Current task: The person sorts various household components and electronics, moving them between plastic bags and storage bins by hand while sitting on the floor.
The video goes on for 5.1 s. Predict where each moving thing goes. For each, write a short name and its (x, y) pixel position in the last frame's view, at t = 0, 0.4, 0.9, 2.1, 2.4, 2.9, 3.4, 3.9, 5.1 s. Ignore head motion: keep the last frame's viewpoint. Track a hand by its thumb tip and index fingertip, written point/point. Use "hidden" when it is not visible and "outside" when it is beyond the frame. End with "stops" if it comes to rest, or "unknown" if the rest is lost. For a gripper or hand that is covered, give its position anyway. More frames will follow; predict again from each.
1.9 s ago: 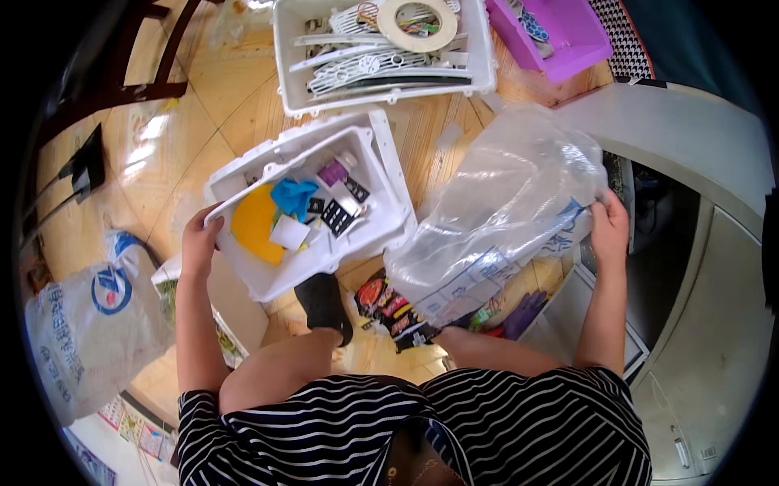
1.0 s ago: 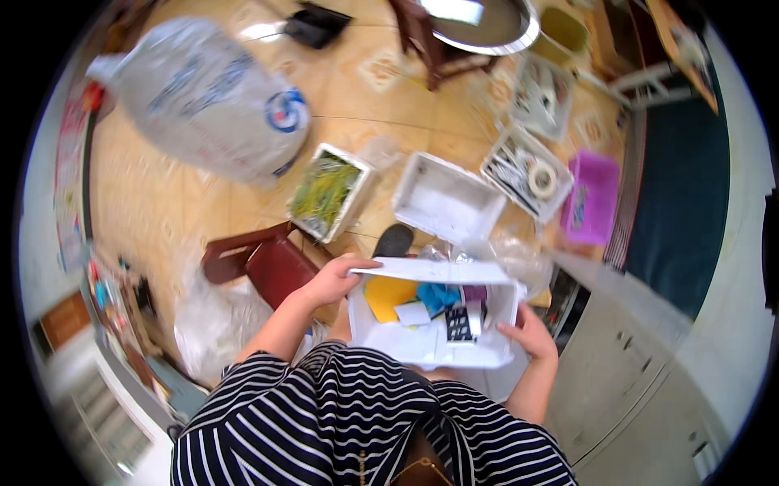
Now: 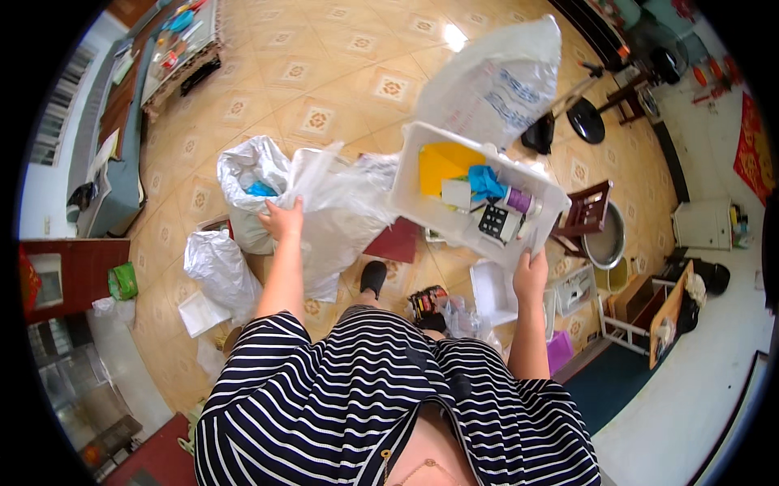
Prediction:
small white plastic bin: (477, 194) (393, 157) (351, 202) (371, 197) (365, 195) (395, 193) (422, 191) (445, 241) (497, 290)
translucent white sack: (331, 213) (314, 213) (290, 232) (285, 242) (283, 242) (295, 239) (311, 227) (327, 219) (337, 198)
left hand: (299, 199)/(265, 199) (298, 213)/(296, 193) (291, 236)/(292, 219) (287, 262)/(283, 233) (286, 261)/(280, 232) (293, 258)/(288, 230) (292, 252)/(289, 223) (294, 236)/(289, 214) (429, 276)/(435, 250)
right hand: (527, 249)/(525, 237) (405, 183)/(399, 141) (347, 191)/(339, 176) (316, 205)/(319, 205) (311, 206)/(314, 205) (341, 196)/(345, 194) (378, 194)/(379, 191) (490, 288)/(524, 262) (491, 369)/(492, 366)

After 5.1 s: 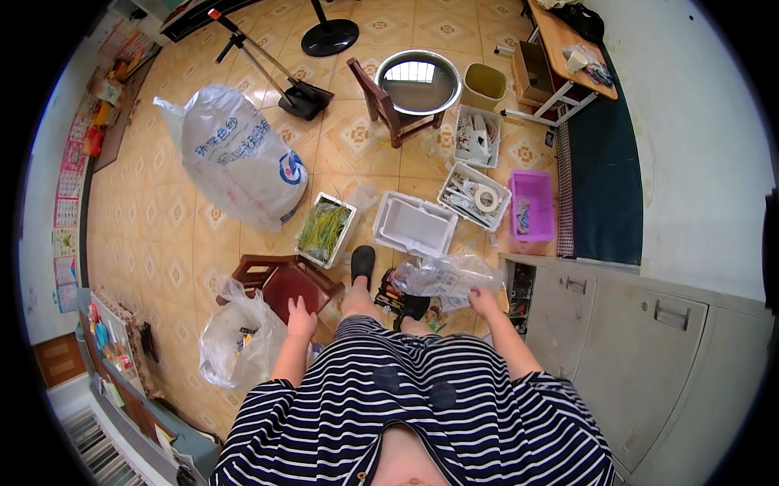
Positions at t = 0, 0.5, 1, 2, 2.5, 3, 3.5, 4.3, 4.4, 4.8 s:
large clear bag with blue print: (448, 277) (447, 282) (444, 281) (444, 281) (444, 281) (456, 287) (463, 310) (450, 284) (451, 281) (438, 279)
translucent white sack: (241, 340) (241, 340) (241, 340) (241, 340) (241, 340) (241, 340) (241, 340) (253, 356) (254, 346) (250, 335)
small crumpled plastic bag: (363, 194) (363, 194) (358, 197) (381, 275) (376, 274) (391, 279) (351, 256) hidden hidden hidden
black and silver foil wrapper: (392, 292) (392, 292) (392, 292) (391, 287) (389, 283) (402, 261) (383, 226) hidden hidden hidden
left hand: (312, 314)/(298, 296) (387, 286)/(388, 277) (401, 281)/(402, 277) (369, 299)/(369, 297) (380, 300)/(376, 299) (380, 299)/(376, 292) (336, 257)/(332, 247) (231, 342)/(230, 350) (227, 324)/(224, 331) (323, 262)/(320, 251)
right hand: (468, 294)/(471, 288) (439, 290)/(442, 286) (370, 211)/(369, 207) (381, 327)/(387, 324) (389, 303)/(382, 307) (462, 301)/(459, 301) (470, 332)/(467, 331) (456, 308)/(458, 310) (452, 305)/(455, 307) (418, 309)/(423, 313)

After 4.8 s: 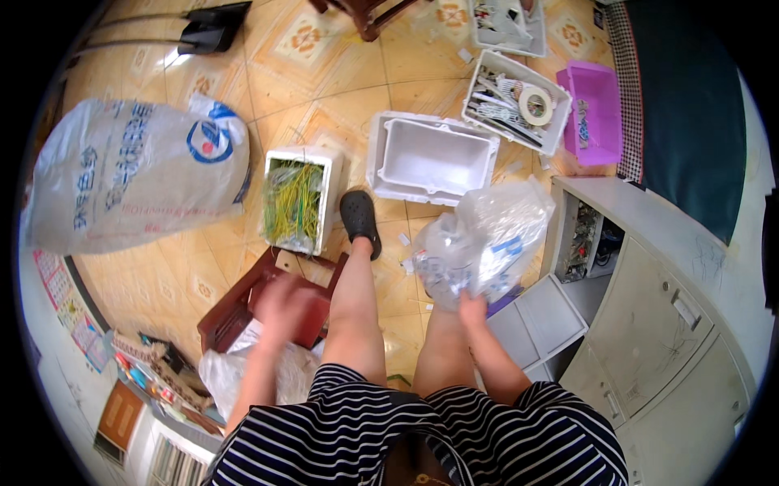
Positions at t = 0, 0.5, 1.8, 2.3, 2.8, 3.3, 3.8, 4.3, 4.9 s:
large clear bag with blue print: (482, 241) (419, 267) (432, 220) (433, 160) (444, 151) (450, 143) (454, 144) (450, 153) (462, 145)
tape roll with white plastic strips: (536, 106) (536, 106) (536, 106) (536, 106) (536, 106) (534, 107) (555, 91) (477, 88) (454, 146)
left hand: (302, 297)/(292, 276) (424, 298)/(425, 296) (433, 234)/(435, 227) (401, 193)/(367, 168) (387, 146)/(398, 109) (392, 122)/(407, 89) (445, 142)/(425, 119) (414, 118)/(414, 106) (427, 124)/(430, 100)
right hand: (459, 291)/(466, 290) (495, 248)/(499, 250) (403, 102)/(418, 90) (448, 219)/(434, 193) (461, 183)/(449, 172) (511, 108)/(529, 85) (565, 76)/(559, 71) (492, 73)/(481, 69) (447, 131)/(444, 126)

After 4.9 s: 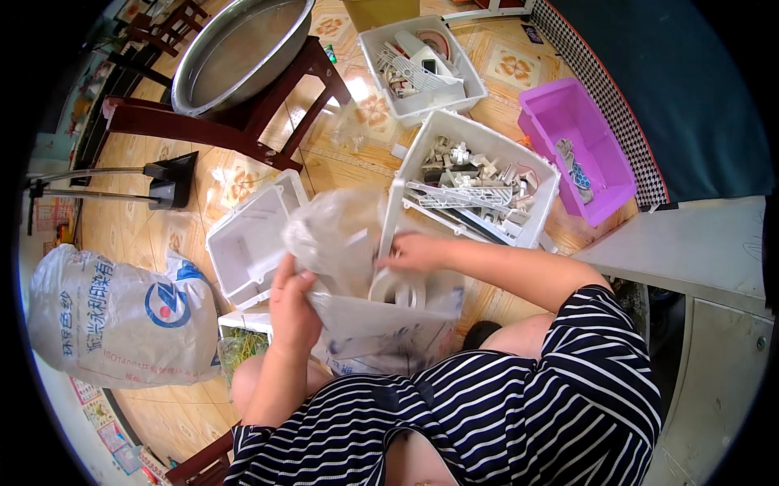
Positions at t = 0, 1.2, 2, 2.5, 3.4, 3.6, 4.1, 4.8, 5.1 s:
large clear bag with blue print: (371, 289) (387, 291) (391, 293) (380, 291) (387, 278) (388, 282) (387, 277) (392, 265) (388, 268)
tape roll with white plastic strips: (397, 282) (385, 294) stops
flat off-white plastic part: hidden (440, 193) (491, 152) (454, 241) hidden hidden hidden hidden hidden
white plastic grille with black strip: (463, 197) (463, 197) (463, 197) (463, 197) (466, 190) (492, 149) (387, 242) (402, 237) (402, 237)
long black plastic strip: hidden hidden (462, 217) (462, 217) (462, 217) (462, 217) (462, 217) (466, 210) (520, 202)
blue and white glue stick: hidden hidden hidden hidden (469, 219) (469, 219) (469, 219) (469, 211) (521, 214)
left hand: (308, 277)/(310, 240) (307, 294)/(312, 253) (314, 296)/(320, 255) (303, 301)/(304, 260) (303, 292)/(306, 251) (308, 291)/(312, 251) (320, 285)/(319, 240) (301, 281)/(305, 244) (295, 287)/(299, 248)
right hand: (379, 266)/(380, 258) (446, 204)/(448, 188) (496, 135)/(487, 137) (457, 249)/(464, 245) (494, 209)/(491, 188) (511, 181)/(508, 166) (390, 285)/(383, 264) (473, 224)/(476, 210) (526, 220)/(527, 225)

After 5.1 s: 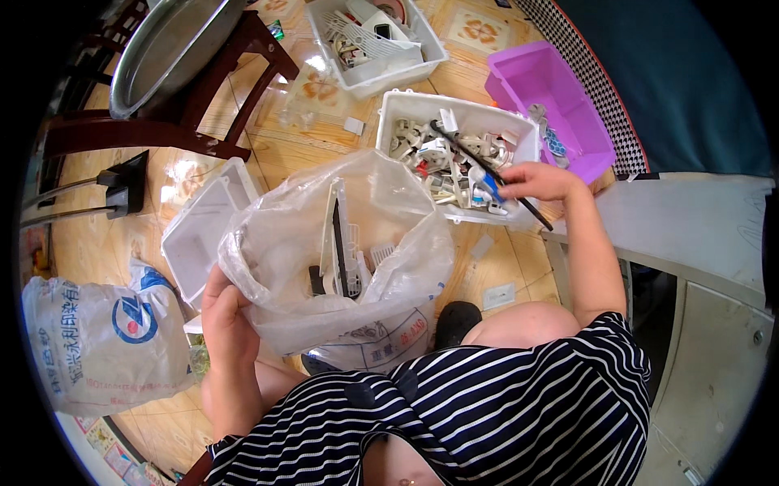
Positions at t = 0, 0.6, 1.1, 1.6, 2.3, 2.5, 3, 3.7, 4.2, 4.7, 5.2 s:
large clear bag with blue print: (341, 261) (346, 257) (336, 257) (329, 259) (314, 256) stops
long black plastic strip: (491, 174) (364, 218) (367, 248) (367, 248) hidden hidden hidden hidden hidden hidden hidden
blue and white glue stick: (492, 187) (451, 277) stops
small metal parts: hidden hidden hidden hidden hidden hidden hidden (511, 153) (518, 160) (527, 168) (493, 189)
left hand: (243, 293)/(242, 247) (250, 295)/(251, 245) (225, 270)/(235, 242) (206, 279)/(211, 250) (183, 279)/(186, 250) (184, 281)/(186, 249) (184, 280)/(187, 251) (188, 283)/(192, 255) stops
right hand: (498, 193)/(499, 199) (349, 262)/(346, 260) (464, 149)/(478, 132) (499, 177)/(492, 166) (433, 206)/(434, 181) (461, 178)/(454, 162) (497, 179)/(498, 172) (513, 153)/(516, 154) (499, 191)/(499, 192) (528, 155)/(527, 161) (497, 195)/(499, 197)

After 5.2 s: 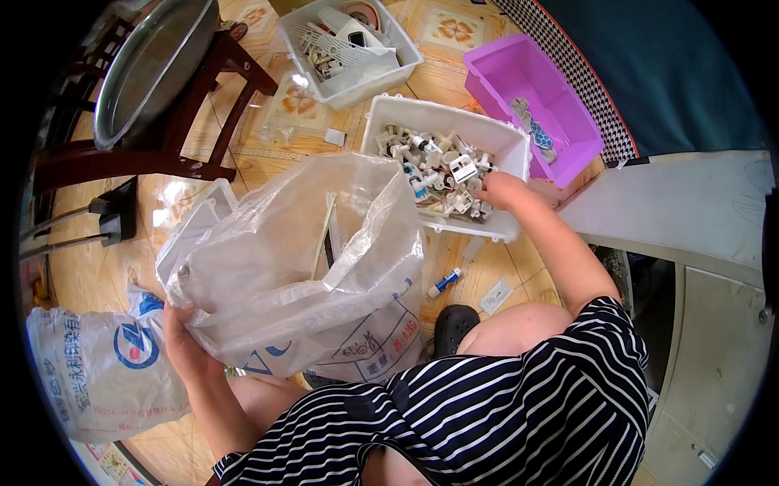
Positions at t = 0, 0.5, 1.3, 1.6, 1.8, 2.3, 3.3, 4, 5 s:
large clear bag with blue print: (301, 270) (301, 268) (316, 266) (317, 266) (315, 263) (313, 270) (298, 280) (261, 275) (284, 292)
small metal parts: (482, 188) (500, 209) (532, 252) (558, 308) (598, 303) hidden hidden hidden hidden
left hand: (183, 308)/(183, 275) (185, 303)/(186, 269) (182, 291)/(190, 271) (184, 274)/(194, 256) (182, 280)/(190, 262) (190, 297)/(192, 263) (191, 307)/(194, 272) (157, 327)/(151, 296) (312, 346)/(315, 333)
right hand: (486, 194)/(488, 196) (488, 187)/(491, 186) (516, 239)/(513, 241) (561, 300)/(555, 296) (604, 290)/(601, 288) (651, 250)/(646, 251) (500, 241)/(506, 234) (457, 186)/(449, 172) (379, 182)/(365, 176)

